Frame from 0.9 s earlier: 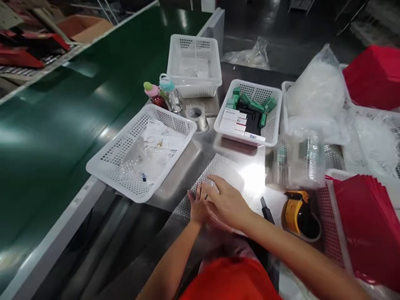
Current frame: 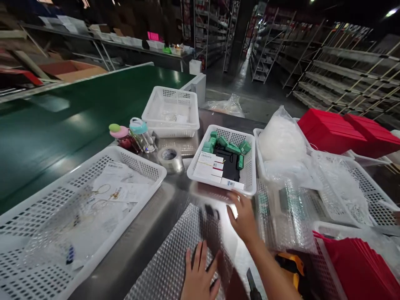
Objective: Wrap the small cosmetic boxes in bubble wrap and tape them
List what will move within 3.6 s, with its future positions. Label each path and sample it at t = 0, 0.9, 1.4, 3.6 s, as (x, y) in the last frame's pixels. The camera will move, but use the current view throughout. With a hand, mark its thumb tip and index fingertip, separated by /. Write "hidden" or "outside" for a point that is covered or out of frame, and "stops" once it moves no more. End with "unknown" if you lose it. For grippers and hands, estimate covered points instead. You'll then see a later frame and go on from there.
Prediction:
pink and white cosmetic box: (227, 182) (208, 232) (211, 234) hidden
left hand: (214, 274)/(221, 251) (231, 269)/(230, 251) outside/(167, 285) (208, 234)/(212, 223)
right hand: (228, 204)/(225, 193) (216, 217)/(213, 220) (212, 224)/(213, 219) (230, 169)/(231, 165)

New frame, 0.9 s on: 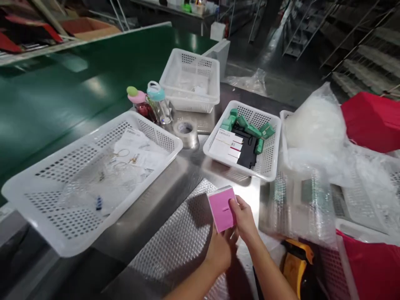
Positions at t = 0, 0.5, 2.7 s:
left hand: (237, 244)/(238, 229) (180, 264)/(179, 245) (217, 210)/(223, 201)
right hand: (232, 197)/(226, 198) (225, 202)/(225, 198) (251, 150)/(252, 147)

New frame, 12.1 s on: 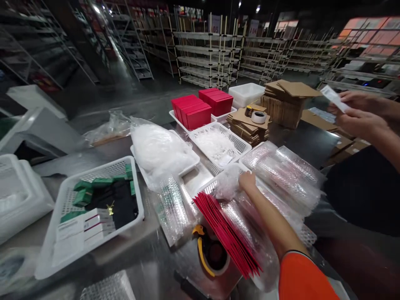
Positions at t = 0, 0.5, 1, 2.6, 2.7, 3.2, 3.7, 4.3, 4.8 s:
bubble wrap sheet: (107, 288) (107, 288) (107, 288) outside outside outside outside outside outside
right hand: (241, 181)/(242, 180) (221, 167)/(219, 157) outside outside outside outside outside/(107, 294) outside outside

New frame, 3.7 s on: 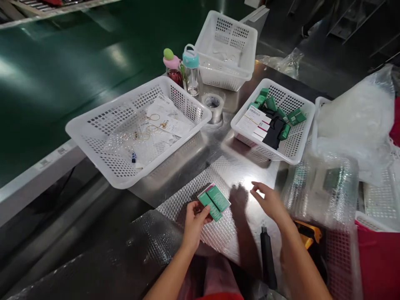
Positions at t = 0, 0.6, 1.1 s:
bubble wrap sheet: (209, 207) (209, 207) (202, 202)
left hand: (209, 205)/(201, 205) (188, 204)/(193, 197) (190, 214)/(197, 186)
right hand: (250, 189)/(251, 192) (207, 216)/(217, 205) (210, 212)/(217, 207)

